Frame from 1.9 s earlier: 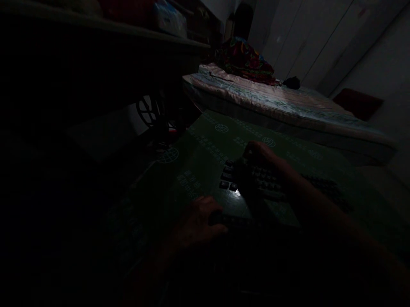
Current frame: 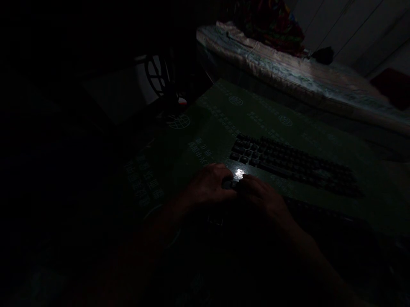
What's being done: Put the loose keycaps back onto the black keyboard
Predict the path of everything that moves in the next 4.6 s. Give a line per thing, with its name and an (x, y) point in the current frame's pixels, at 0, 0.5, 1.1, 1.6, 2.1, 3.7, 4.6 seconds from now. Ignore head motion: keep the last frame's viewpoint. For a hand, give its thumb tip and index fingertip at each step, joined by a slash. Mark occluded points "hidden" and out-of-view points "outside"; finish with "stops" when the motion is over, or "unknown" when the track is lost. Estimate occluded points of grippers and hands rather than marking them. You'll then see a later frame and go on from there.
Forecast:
left hand: (235, 193)/(232, 185) (238, 196)/(234, 183) (238, 196)/(232, 183) (238, 194)/(232, 183) (239, 195)/(233, 184) (243, 183)/(232, 174) (245, 180)/(234, 173)
right hand: (244, 196)/(233, 196) (245, 198)/(237, 193) (244, 198)/(239, 196) (248, 201)/(241, 199) (250, 199)/(244, 194) (255, 176)/(251, 176) (250, 171)/(247, 173)

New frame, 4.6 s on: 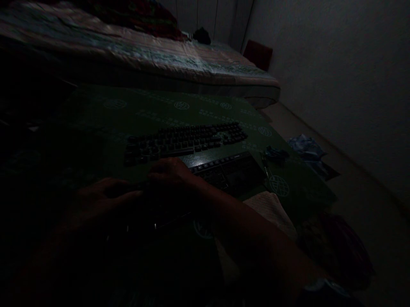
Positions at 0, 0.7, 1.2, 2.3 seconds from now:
left hand: (139, 189)/(130, 188) (137, 194)/(132, 192) (117, 196)/(127, 197) (127, 210)/(131, 194)
right hand: (148, 176)/(149, 179) (152, 181)/(150, 183) (153, 184)/(152, 188) (148, 184)/(152, 188)

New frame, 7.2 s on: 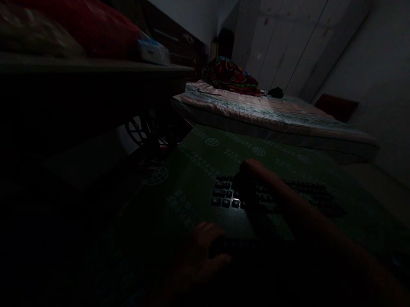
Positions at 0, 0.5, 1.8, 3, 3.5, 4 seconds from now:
small black keycap: hidden (238, 175) (247, 234) (234, 239) stops
left hand: (224, 258)/(226, 242) (223, 258)/(226, 242) (231, 256)/(230, 239) stops
right hand: (245, 173)/(244, 173) (240, 172)/(243, 172) (251, 243)/(246, 240) (238, 258)/(234, 255) (237, 258)/(234, 257) (238, 254)/(234, 254)

